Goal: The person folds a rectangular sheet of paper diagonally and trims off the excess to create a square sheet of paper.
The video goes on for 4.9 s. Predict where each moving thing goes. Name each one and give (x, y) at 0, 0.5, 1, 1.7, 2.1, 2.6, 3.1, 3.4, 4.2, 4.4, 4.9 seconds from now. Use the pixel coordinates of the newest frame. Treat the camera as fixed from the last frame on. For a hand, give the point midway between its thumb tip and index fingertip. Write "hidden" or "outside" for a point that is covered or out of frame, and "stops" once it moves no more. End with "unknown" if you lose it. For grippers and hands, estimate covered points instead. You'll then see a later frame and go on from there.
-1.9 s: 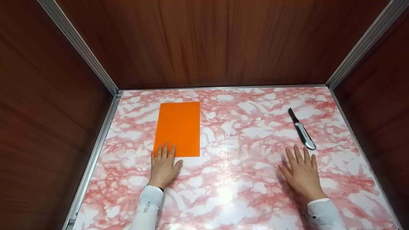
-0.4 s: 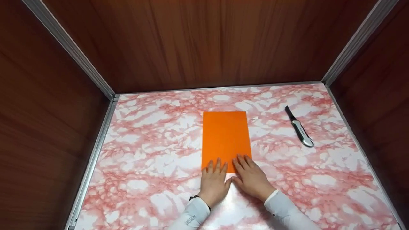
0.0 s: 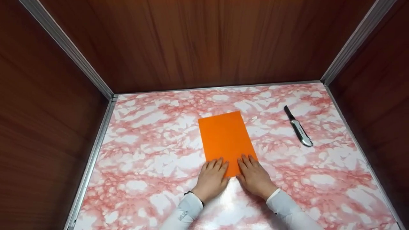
orange sheet of paper: (227, 144) (224, 153) (224, 152) (224, 153) (224, 152) (224, 150) (223, 149) (223, 150) (220, 146) stops
left hand: (232, 167) (221, 165) (227, 166) (227, 170) (222, 164) (222, 164) (222, 166) (225, 168) (219, 160) (216, 154) (215, 150)
right hand: (241, 165) (248, 164) (247, 170) (248, 171) (250, 167) (257, 161) (260, 155) (261, 153) stops

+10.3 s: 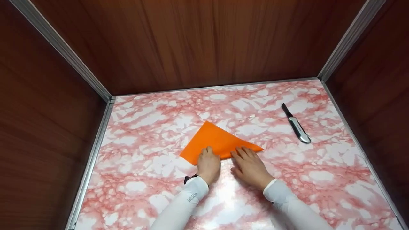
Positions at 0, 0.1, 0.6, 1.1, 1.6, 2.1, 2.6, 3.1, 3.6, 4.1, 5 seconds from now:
left hand: (218, 154) (219, 154) (218, 154) (228, 161) (230, 164) stops

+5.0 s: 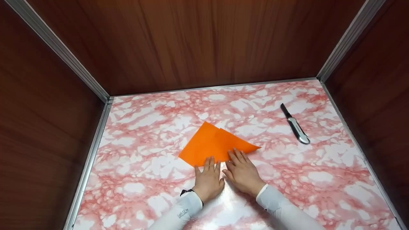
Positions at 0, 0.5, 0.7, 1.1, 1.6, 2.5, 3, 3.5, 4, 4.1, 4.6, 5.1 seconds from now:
orange sheet of paper: (215, 146) (215, 146) (215, 145) (216, 146) (215, 146) (215, 146) (215, 146) (216, 146) (220, 145) (222, 146) (226, 147) (229, 149)
right hand: (228, 164) (236, 162) (240, 161) (249, 159) (254, 157) (264, 155) (265, 155) (265, 157) (264, 156) (262, 156) (256, 151) (256, 143)

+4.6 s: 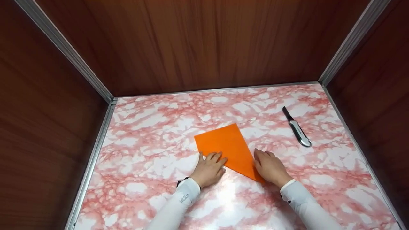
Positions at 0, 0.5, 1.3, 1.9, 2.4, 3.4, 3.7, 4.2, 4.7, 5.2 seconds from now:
orange sheet of paper: (228, 149) (231, 151) (231, 151) (231, 151) (230, 151) (233, 146) (233, 141) (233, 139) (235, 134) (238, 137)
left hand: (229, 161) (231, 162) (232, 162) (232, 162) (232, 162) (221, 152) (212, 142) (223, 145) (215, 136) (210, 131)
right hand: (257, 153) (258, 145) (253, 142) (250, 142) (244, 145) (249, 138) (252, 136) (255, 136) (258, 135) (261, 135)

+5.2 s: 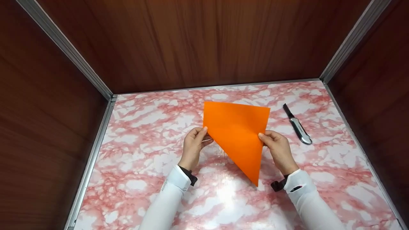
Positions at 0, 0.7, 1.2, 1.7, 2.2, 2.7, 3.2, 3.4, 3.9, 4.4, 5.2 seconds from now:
orange sheet of paper: (238, 134) (239, 132) (240, 130) (242, 136) (242, 141) (245, 151) (244, 150) (244, 152) (242, 152) (237, 151) (233, 146)

